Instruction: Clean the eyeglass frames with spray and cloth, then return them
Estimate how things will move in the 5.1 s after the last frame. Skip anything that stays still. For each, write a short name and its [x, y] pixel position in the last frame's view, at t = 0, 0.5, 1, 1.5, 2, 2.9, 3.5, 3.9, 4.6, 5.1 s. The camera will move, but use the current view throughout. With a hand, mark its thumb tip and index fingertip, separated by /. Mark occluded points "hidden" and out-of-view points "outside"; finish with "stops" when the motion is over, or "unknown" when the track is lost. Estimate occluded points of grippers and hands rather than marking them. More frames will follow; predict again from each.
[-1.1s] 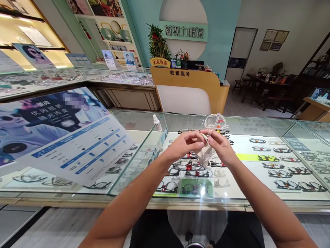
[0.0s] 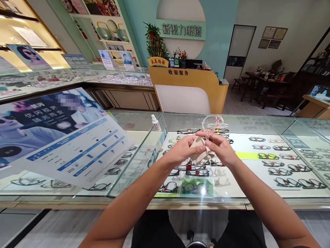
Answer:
clear-framed eyeglasses: [211, 127] [210, 128] [209, 126] [209, 127] [204, 127] [197, 135] [196, 134] [210, 130] [207, 145] [205, 105]
beige cleaning cloth: [200, 149] [207, 150] [206, 148] [207, 150] [201, 138] [194, 142] [196, 142] [179, 134] [188, 144] [177, 115]
left hand: [209, 148]/[207, 146] [207, 143]/[207, 147] [212, 149]/[206, 147] [208, 138]/[209, 141] [193, 123]/[201, 131] [202, 134]/[196, 140] [198, 129]/[195, 139] [177, 114]/[176, 121] [208, 153]/[204, 127] [204, 121]/[193, 90]
right hand: [204, 141]/[195, 134] [209, 135]/[199, 135] [209, 135]/[199, 137] [207, 137]/[196, 137] [211, 133]/[203, 139] [201, 146]/[197, 159] [198, 146]/[194, 158] [215, 133]/[207, 144] [211, 144]/[211, 158] [228, 105]/[218, 107]

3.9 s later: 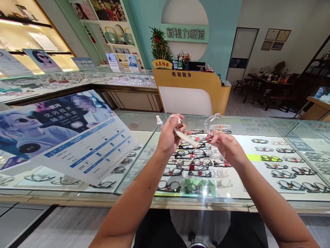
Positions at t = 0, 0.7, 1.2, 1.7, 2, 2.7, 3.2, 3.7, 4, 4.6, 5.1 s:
clear-framed eyeglasses: [214, 131] [211, 145] [210, 107] [212, 83] [215, 83] [215, 81] [215, 80] [214, 82] [213, 82] [222, 78] [221, 78]
beige cleaning cloth: [183, 134] [192, 145] [183, 117] [173, 95] [172, 95] [169, 94] [171, 95] [176, 100] [176, 100] [172, 98] [175, 96]
left hand: [182, 115]/[180, 122] [211, 154]/[208, 129] [208, 122]/[198, 93] [205, 95]/[180, 65] [203, 94]/[183, 70] [201, 93]/[186, 68] [208, 93]/[189, 63] [211, 101]/[187, 60] [212, 97]/[186, 61] [203, 89]/[187, 68] [201, 90]/[188, 63]
right hand: [219, 134]/[210, 145] [214, 145]/[215, 159] [232, 108]/[222, 109] [228, 96]/[245, 72] [231, 94]/[245, 73] [232, 95]/[246, 76] [235, 94]/[244, 72] [230, 96]/[237, 78] [229, 96]/[236, 80] [232, 90]/[253, 66] [228, 96]/[260, 56]

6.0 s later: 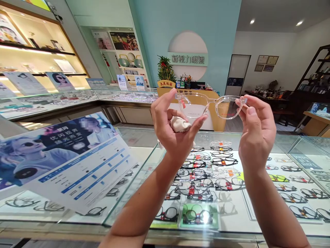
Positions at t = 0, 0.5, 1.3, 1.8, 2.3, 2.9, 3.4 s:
clear-framed eyeglasses: [212, 106] [215, 109] [216, 111] [214, 113] [214, 116] [212, 111] [199, 137]
beige cleaning cloth: [179, 125] [185, 124] [187, 126] [184, 128] [186, 131] [183, 122] hidden
left hand: [207, 118]/[172, 88] [209, 121]/[182, 92] [214, 127]/[183, 95] [213, 128]/[181, 101] [219, 133]/[181, 107] [204, 115]/[185, 97] unknown
right hand: [248, 110]/[241, 93] [252, 105]/[249, 103] [251, 104]/[247, 101] [246, 104]/[240, 104] [240, 105]/[233, 105] [245, 106]/[240, 108] [215, 128]/[204, 123]

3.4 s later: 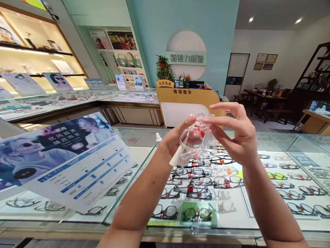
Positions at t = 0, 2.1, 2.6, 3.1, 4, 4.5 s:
clear-framed eyeglasses: [196, 136] [192, 144] stops
beige cleaning cloth: hidden [166, 153] [166, 150] [163, 149] stops
glass display case door: hidden outside outside [306, 234] outside outside
right hand: [211, 126]/[199, 122] [151, 207]/[170, 210] outside [254, 239]/[258, 242] outside outside

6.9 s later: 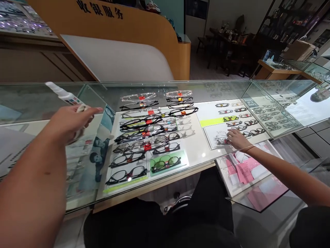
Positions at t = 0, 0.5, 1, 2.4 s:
right hand: [228, 140]/[227, 142] [222, 140]/[220, 141] stops

